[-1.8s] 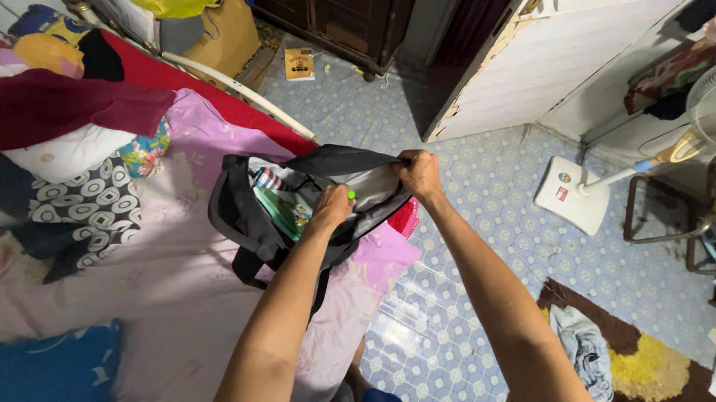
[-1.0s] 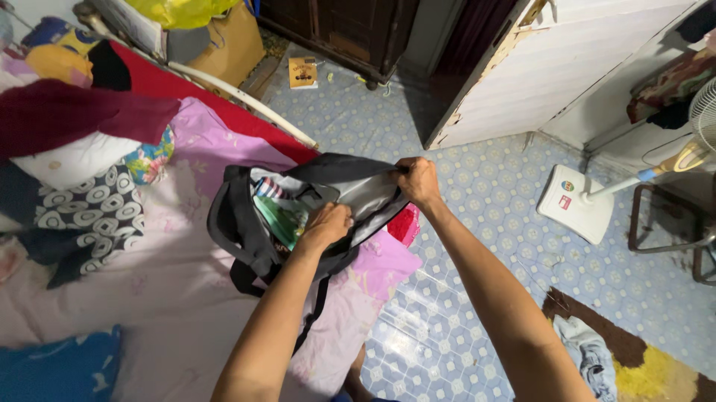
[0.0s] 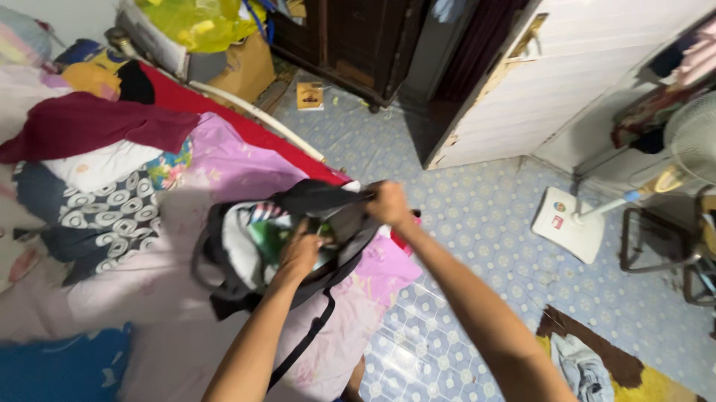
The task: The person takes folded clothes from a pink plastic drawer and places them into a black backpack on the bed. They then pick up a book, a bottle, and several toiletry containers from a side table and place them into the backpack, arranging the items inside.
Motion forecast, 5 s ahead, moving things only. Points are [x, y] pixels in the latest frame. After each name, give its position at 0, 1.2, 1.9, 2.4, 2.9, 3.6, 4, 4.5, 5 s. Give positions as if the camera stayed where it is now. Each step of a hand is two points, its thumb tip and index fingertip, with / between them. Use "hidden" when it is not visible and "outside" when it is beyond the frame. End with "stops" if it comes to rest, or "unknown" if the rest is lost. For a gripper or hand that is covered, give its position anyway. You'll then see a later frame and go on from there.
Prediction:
black backpack: [285, 243] [323, 288] stops
left hand: [319, 243]/[326, 236] [410, 305]/[408, 299] outside outside outside outside outside outside outside
right hand: [365, 203]/[367, 194] [485, 280]/[481, 277] outside outside outside outside outside outside outside

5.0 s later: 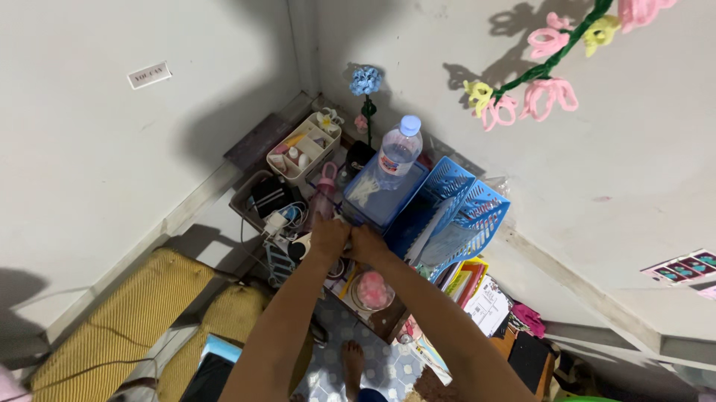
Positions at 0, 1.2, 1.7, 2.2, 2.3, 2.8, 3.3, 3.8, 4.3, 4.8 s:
small black bottle with teal label: hidden [302, 225] [64, 326] hidden hidden hidden hidden hidden hidden hidden
left hand: [341, 236]/[343, 234] [306, 242]/[293, 218] outside unknown
right hand: [342, 255]/[346, 240] [309, 244]/[311, 218] [60, 345]/[60, 315] unknown

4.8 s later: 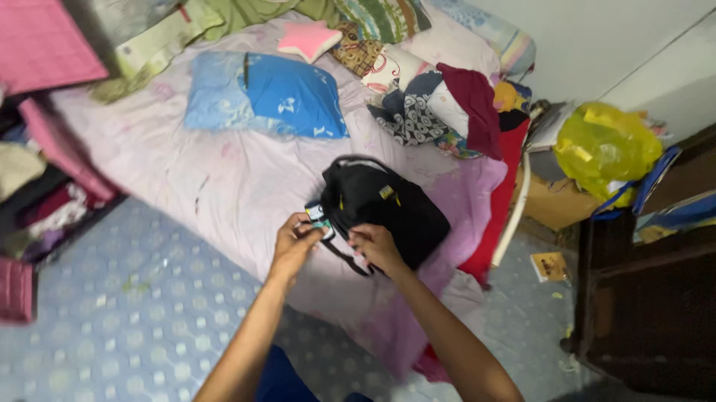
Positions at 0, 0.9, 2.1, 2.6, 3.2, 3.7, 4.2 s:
black backpack: [386, 212] [397, 229] [460, 266] [468, 272] [464, 268] stops
small black bottle with teal label: [319, 220] [334, 189] [499, 287] [512, 314] hidden hidden hidden
left hand: [327, 228]/[320, 218] [337, 195]/[334, 189] [500, 294]/[514, 285] [513, 322]/[512, 315] [483, 312]/[510, 308] [498, 312]/[507, 303] [477, 322]/[493, 315]
right hand: [351, 236]/[349, 232] [360, 208]/[369, 205] [549, 315]/[559, 320] [548, 337]/[557, 341] [537, 340]/[549, 347] [528, 339]/[538, 343] [530, 340]/[543, 341]

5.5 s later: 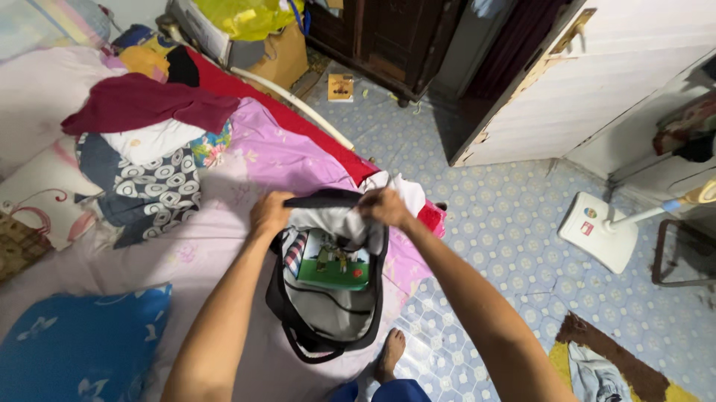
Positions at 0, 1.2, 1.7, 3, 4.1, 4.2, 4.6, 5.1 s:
black backpack: [328, 274] [337, 262] hidden hidden hidden hidden hidden hidden
left hand: [291, 203]/[298, 193] [420, 223]/[421, 220] outside outside outside outside outside outside
right hand: [354, 210]/[352, 204] [471, 223]/[470, 231] outside outside outside outside outside outside

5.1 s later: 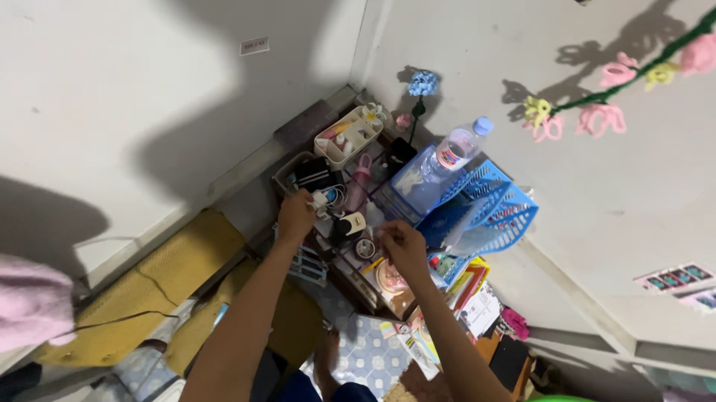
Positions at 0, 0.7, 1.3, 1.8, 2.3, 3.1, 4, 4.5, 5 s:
white roll-on deodorant with blue label: [390, 239] [390, 239] [390, 239] hidden hidden [411, 231] [443, 255] outside hidden
left hand: [312, 209]/[309, 202] [338, 161]/[338, 145] [352, 242]/[351, 236] [389, 264]/[391, 254] [388, 255]/[389, 249] [358, 261]/[354, 257] [382, 244]/[378, 236] outside unknown
right hand: [383, 233]/[381, 230] [391, 251]/[390, 247] [434, 251]/[434, 247] [382, 242]/[384, 230] [386, 240]/[387, 231] [420, 236]/[420, 227] [451, 246]/[443, 242] outside unknown

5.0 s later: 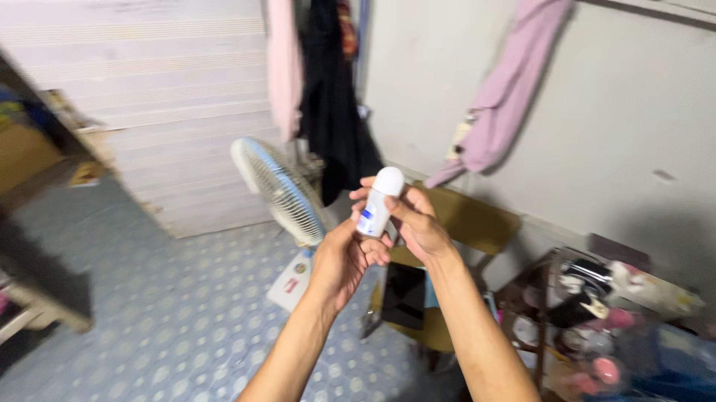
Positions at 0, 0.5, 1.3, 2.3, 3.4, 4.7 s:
white roll-on deodorant with blue label: [379, 202] [197, 244] [101, 254] outside outside outside
left hand: [355, 208]/[380, 221] [152, 251]/[174, 241] [62, 241]/[69, 221] outside outside outside
right hand: [391, 197]/[372, 186] [173, 257]/[178, 242] [128, 241]/[98, 265] outside outside outside

